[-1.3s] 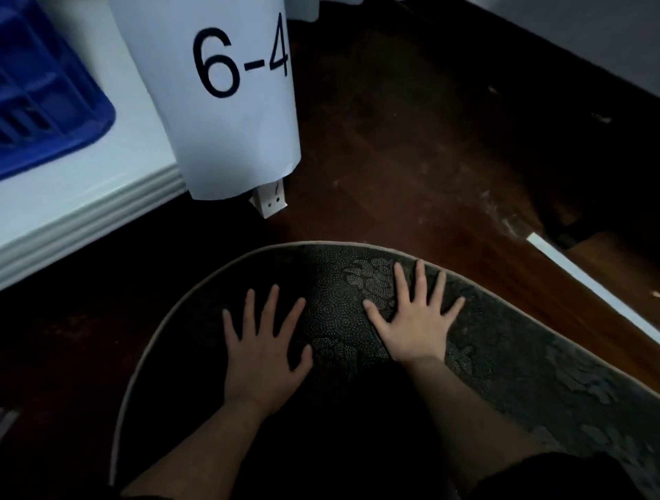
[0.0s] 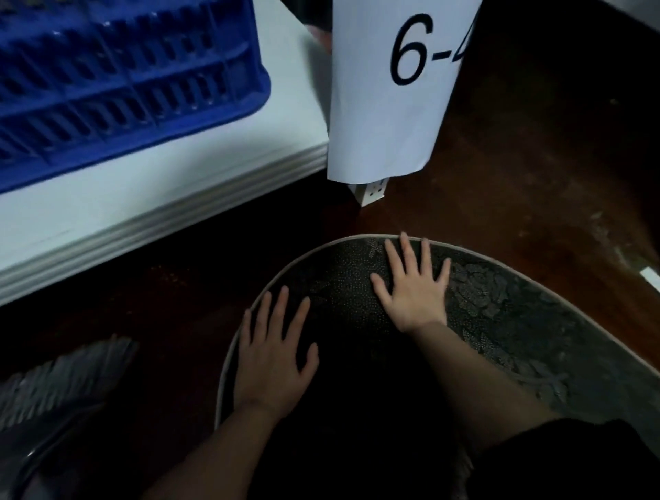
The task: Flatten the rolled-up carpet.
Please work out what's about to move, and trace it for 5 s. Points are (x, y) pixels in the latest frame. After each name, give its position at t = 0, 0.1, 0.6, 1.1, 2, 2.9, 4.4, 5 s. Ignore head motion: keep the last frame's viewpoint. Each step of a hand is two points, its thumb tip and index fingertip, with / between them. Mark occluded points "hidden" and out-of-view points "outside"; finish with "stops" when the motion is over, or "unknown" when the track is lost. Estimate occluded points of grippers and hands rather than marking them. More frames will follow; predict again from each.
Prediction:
dark green floral oval carpet: (454, 381) (454, 381) (454, 381) (454, 381) (454, 381) (454, 381) outside outside
left hand: (309, 346)/(299, 303) (306, 344)/(298, 304) (294, 339)/(286, 305) (289, 435)/(273, 388) outside outside outside outside
right hand: (370, 270)/(385, 236) (318, 273)/(328, 240) (306, 328)/(305, 290) (312, 376)/(313, 335) outside/(314, 460) outside outside outside

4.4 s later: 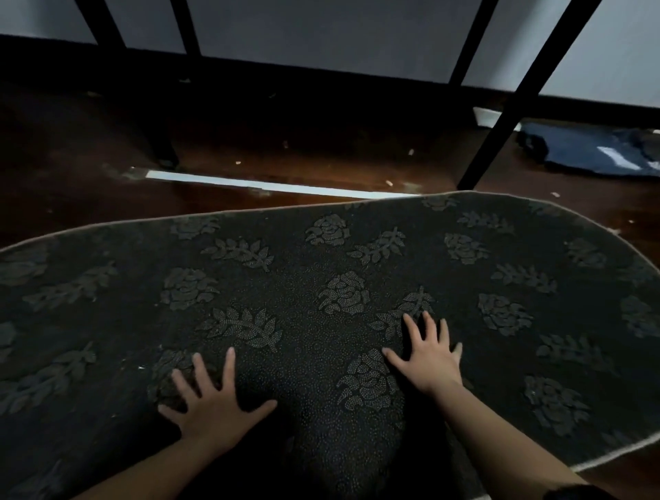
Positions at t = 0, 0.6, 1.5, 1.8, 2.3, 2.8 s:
dark green floral oval carpet: (320, 340) (308, 331) (295, 321) (293, 319) stops
left hand: (280, 397)/(230, 346) (263, 371)/(220, 323) (272, 376)/(224, 325) (267, 370)/(220, 320) stops
right hand: (382, 346)/(406, 312) (379, 343)/(403, 314) (346, 362)/(384, 317) (343, 356)/(381, 315) (340, 352)/(379, 312) (341, 351)/(380, 311)

